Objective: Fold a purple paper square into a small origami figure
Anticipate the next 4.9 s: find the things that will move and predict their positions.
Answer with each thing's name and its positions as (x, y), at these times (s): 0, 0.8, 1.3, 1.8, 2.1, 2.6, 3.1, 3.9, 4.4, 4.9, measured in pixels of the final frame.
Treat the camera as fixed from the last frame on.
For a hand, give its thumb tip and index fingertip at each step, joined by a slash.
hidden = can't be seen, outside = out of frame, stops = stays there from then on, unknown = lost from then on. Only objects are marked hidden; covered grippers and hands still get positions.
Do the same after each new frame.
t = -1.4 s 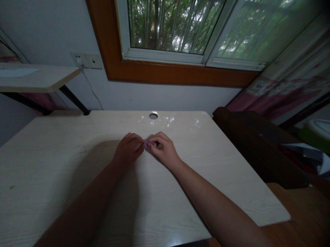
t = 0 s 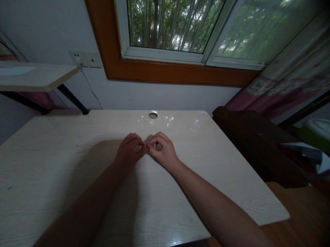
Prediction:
small purple folded paper: (147, 145) (147, 144) (147, 144) (147, 144) (148, 143) (148, 145) (147, 145) (147, 145) (147, 141) (150, 138)
left hand: (144, 144)/(143, 147) (145, 143)/(146, 145) (145, 143)/(146, 145) (144, 144)/(145, 145) (145, 145)/(146, 145) (144, 145)/(144, 147) (144, 145)/(144, 147) (146, 145)/(145, 146) (143, 143)/(145, 143) (140, 140)/(136, 138)

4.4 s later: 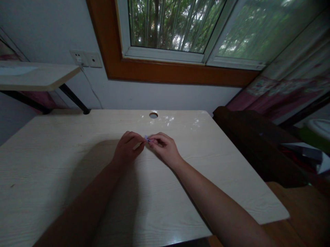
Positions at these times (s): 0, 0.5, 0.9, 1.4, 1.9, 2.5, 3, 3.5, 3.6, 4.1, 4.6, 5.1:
left hand: (144, 143)/(145, 142) (141, 139)/(136, 137) (147, 142)/(147, 147) (146, 142)/(145, 144) stops

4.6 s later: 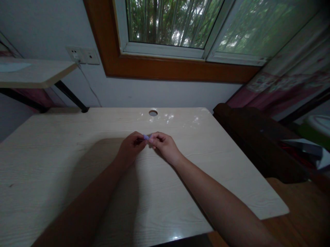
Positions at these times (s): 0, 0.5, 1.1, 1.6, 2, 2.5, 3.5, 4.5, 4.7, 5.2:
right hand: (148, 140)/(150, 141) (149, 138)/(148, 141) (149, 138)/(148, 139) (151, 138)/(151, 139) (158, 131)/(157, 134) (149, 143)/(145, 141) (150, 139)/(148, 139) (151, 144)/(152, 146) (149, 142)/(149, 143) (148, 142)/(148, 143)

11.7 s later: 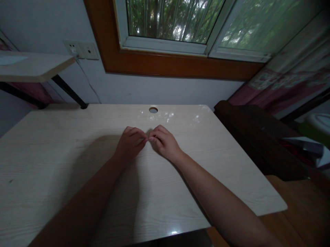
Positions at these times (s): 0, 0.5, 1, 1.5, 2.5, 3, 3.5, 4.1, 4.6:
small purple folded paper: (148, 138) (147, 137) (148, 138) (148, 138) (146, 137) (145, 137) (142, 134) (145, 137) (146, 136)
left hand: (147, 139)/(147, 139) (145, 138)/(146, 138) (146, 138)/(147, 138) (146, 139)/(148, 139) (145, 137)/(146, 138) (145, 137)/(145, 138) (142, 133)/(141, 134) (145, 136)/(144, 136) (147, 137)/(146, 137)
right hand: (152, 137)/(148, 139) (149, 138)/(148, 138) (151, 138)/(149, 139) (151, 137)/(149, 139) (150, 138)/(149, 138) (150, 137)/(149, 137) (152, 134)/(150, 132) (152, 135)/(149, 136) (149, 137)/(148, 136)

